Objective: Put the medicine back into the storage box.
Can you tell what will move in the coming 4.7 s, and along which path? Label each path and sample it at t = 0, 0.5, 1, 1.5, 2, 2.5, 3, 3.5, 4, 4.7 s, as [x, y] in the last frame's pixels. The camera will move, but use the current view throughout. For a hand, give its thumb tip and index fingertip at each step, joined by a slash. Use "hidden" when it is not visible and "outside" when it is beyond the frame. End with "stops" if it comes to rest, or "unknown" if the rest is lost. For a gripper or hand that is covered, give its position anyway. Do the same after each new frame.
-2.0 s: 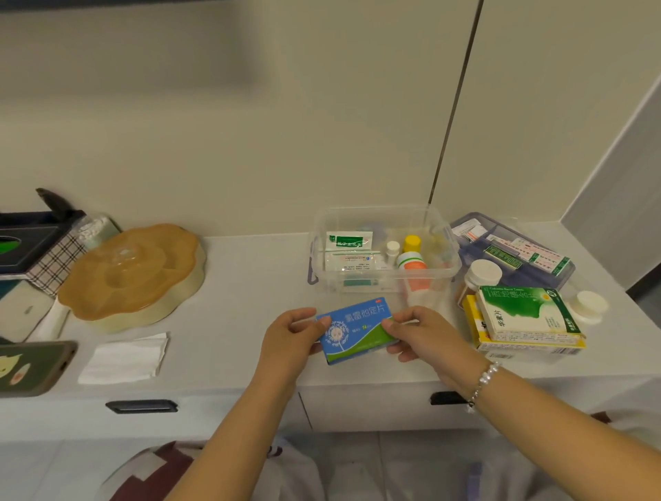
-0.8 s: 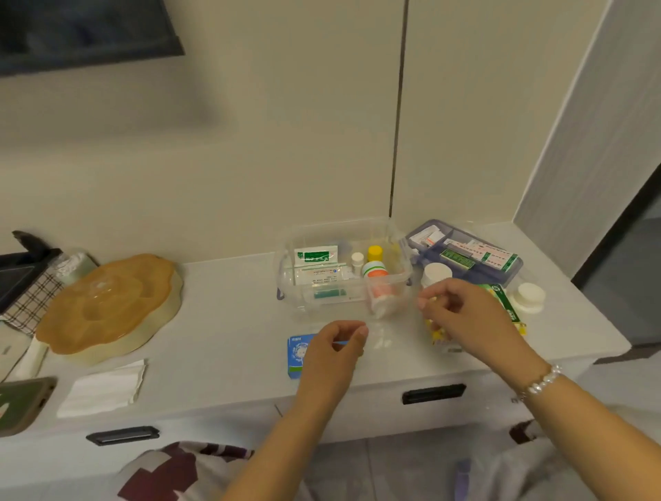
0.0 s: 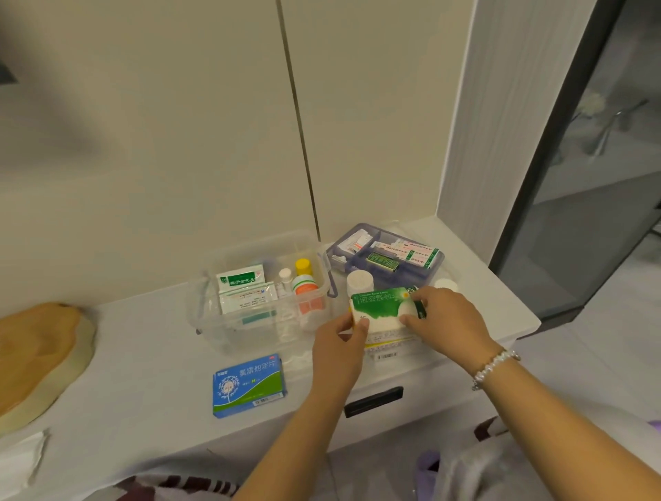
green and white lozenge box: [384, 311] [367, 323] [365, 335] [356, 339] [324, 304] [243, 275] [261, 302] [266, 322] [262, 334] [262, 334]
yellow medicine box: [386, 340] [386, 340] [399, 315] [394, 316] [367, 274] [318, 240] [305, 240] [300, 249] [298, 248] [277, 272]
left hand: [363, 315]/[368, 309] [339, 330]/[329, 321] [332, 339]/[343, 331] [321, 338]/[334, 332] [280, 308]/[298, 294] [216, 278]/[208, 253] [249, 291]/[245, 285] [253, 311]/[242, 303] [254, 289]/[251, 289] [239, 272]/[243, 277]
right hand: [400, 308]/[407, 295] [402, 320]/[406, 305] [426, 315]/[433, 326] [415, 318]/[420, 317] [400, 275]/[404, 264] [349, 240]/[367, 214] [336, 239]/[353, 218] [328, 245]/[344, 225] [328, 244]/[343, 225] [301, 255]/[302, 242]

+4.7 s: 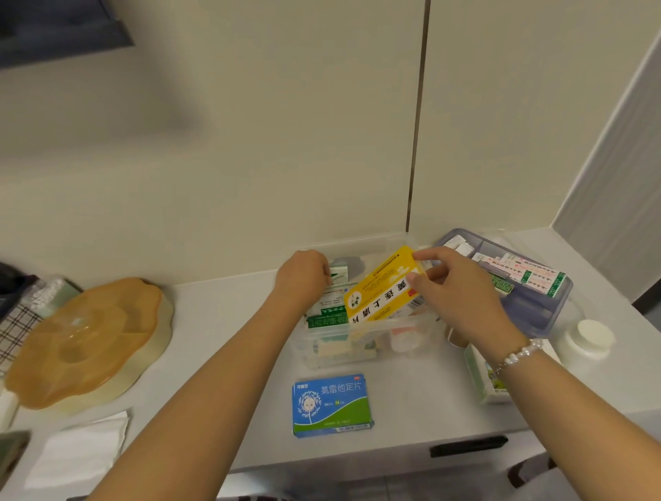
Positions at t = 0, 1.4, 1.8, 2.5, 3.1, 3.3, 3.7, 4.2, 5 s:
yellow medicine box: [385, 290] [339, 321] [359, 324] stops
white medicine box with green landscape print: [496, 375] [496, 375] [496, 375] [515, 370] [491, 378] [472, 383] [406, 356] [327, 275] [324, 310]
left hand: [324, 275]/[327, 279] [296, 286]/[283, 265] [353, 305]/[359, 286] [493, 372]/[495, 359] [463, 370]/[461, 357] [445, 377]/[440, 359] [367, 354]/[354, 324] [296, 281]/[294, 261] [290, 296]/[281, 277]
right hand: [408, 269]/[409, 253] [357, 291]/[366, 309] [430, 295]/[418, 288] [522, 356]/[532, 348] [496, 370]/[506, 346] [474, 380]/[485, 353] [432, 366]/[450, 322] [354, 276]/[362, 248] [339, 309]/[356, 302]

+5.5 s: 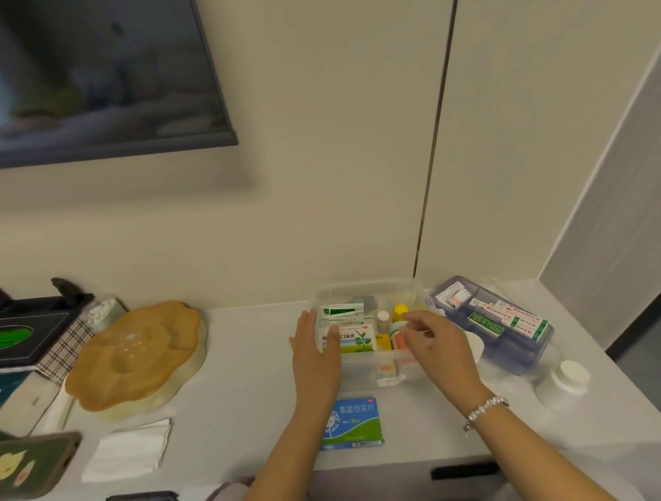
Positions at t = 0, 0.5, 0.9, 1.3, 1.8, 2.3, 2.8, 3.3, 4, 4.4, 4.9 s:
tan pill bottle with white cap: [471, 349] [471, 349] [471, 349] [479, 362] [443, 342] [364, 322] [359, 308] [391, 335] stops
white pill bottle: [562, 385] [562, 385] [562, 385] [551, 388] [504, 363] [429, 328] [412, 319] [424, 314] [413, 330] [412, 332] [412, 338]
left hand: [332, 325]/[313, 306] [451, 343]/[446, 327] [485, 347]/[474, 324] [491, 353]/[470, 333] [437, 316]/[422, 296] [372, 284]/[369, 282] [382, 289]/[371, 278] [400, 306]/[376, 317] [390, 304]/[395, 310] [391, 309]/[395, 317] [399, 304]/[404, 310]
right hand: [405, 328]/[401, 315] [516, 348]/[517, 336] [548, 370]/[554, 351] [556, 370]/[555, 355] [537, 346]/[522, 322] [450, 315]/[445, 297] [422, 309]/[422, 290] [432, 302]/[431, 282] [401, 298]/[397, 294] [406, 322]/[402, 308] [419, 318]/[416, 305]

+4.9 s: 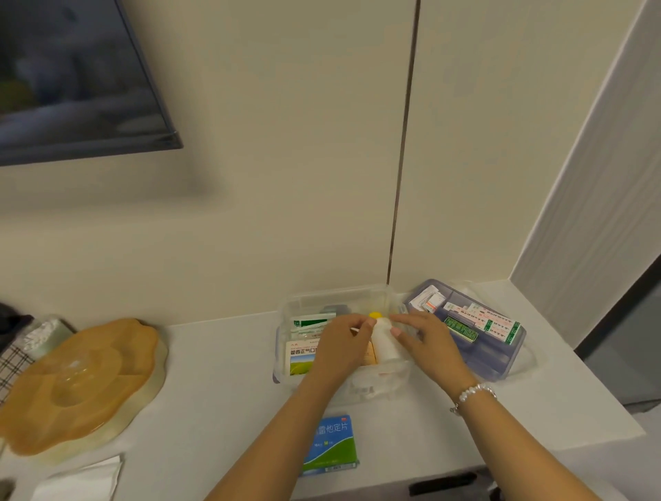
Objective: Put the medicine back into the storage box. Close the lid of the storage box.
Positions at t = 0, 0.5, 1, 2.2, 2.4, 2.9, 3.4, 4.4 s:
purple compartment tray: [465, 327] [465, 327] [463, 326] [412, 303] [369, 311] [343, 327] stops
left hand: [371, 316]/[377, 321] [459, 329]/[463, 325] [463, 347]/[437, 338] [366, 303]/[337, 293] [309, 317]/[298, 315] [286, 344]/[280, 358] [283, 349]/[274, 349] [468, 366]/[471, 361]
right hand: [392, 329]/[389, 315] [505, 345]/[505, 344] [497, 359]/[498, 374] [477, 336]/[486, 323] [435, 337]/[434, 320] [409, 330]/[394, 318] [410, 333]/[402, 313] [488, 379]/[481, 375]

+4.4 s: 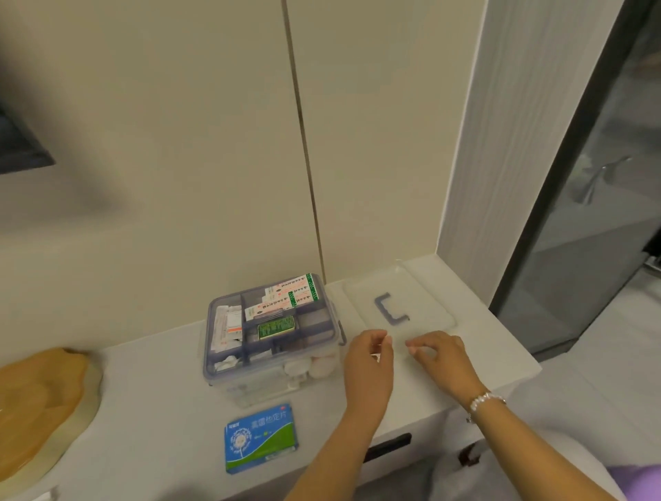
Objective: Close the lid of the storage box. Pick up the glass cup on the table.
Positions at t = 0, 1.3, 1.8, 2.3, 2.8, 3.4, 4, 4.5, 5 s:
clear lid with purple handle: [398, 305] [386, 294] [305, 303] [269, 314] [274, 317] [273, 299] stops
clear plastic storage box: [275, 362] [275, 362] [275, 362] [275, 362] [275, 362] [282, 335] [285, 335] [275, 324] [275, 324]
left hand: [385, 337]/[388, 332] [386, 289]/[368, 281] [241, 299]/[205, 277] [195, 337]/[200, 333] [211, 333]/[208, 333] [215, 307]/[191, 302] [214, 306]/[199, 295] [304, 323]/[307, 311] [624, 460]/[635, 448]
right hand: [410, 345]/[406, 343] [423, 306]/[414, 307] [392, 266]/[368, 267] [327, 297]/[330, 283] [320, 295]/[327, 290] [315, 273]/[330, 262] [317, 274]/[323, 260] [379, 312]/[373, 293] outside

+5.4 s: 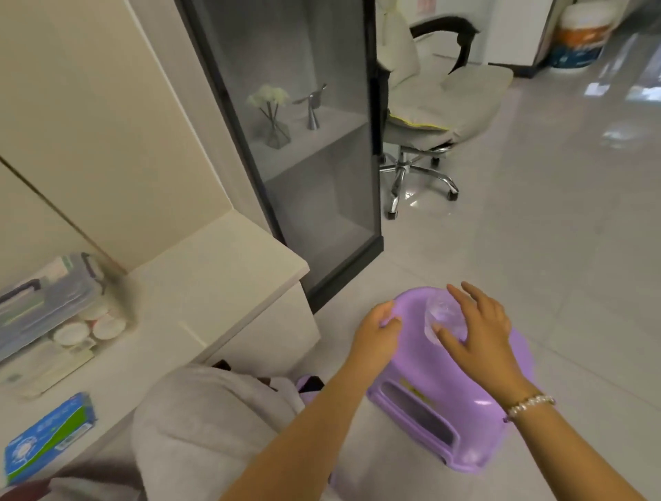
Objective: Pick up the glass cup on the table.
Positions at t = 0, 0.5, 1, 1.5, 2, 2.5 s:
ribbed glass cup: [444, 318] [448, 317] [443, 308] [313, 263] [87, 307] [58, 357]
left hand: [397, 318]/[397, 302] [431, 311]/[421, 292] [429, 311]/[433, 291] [307, 256]/[314, 238] [82, 300]/[77, 273] [60, 361]/[45, 342]
right hand: [436, 326]/[447, 290] [444, 332]/[461, 298] [440, 319]/[451, 289] [316, 276]/[321, 234] [105, 312]/[102, 270] [81, 365]/[71, 330]

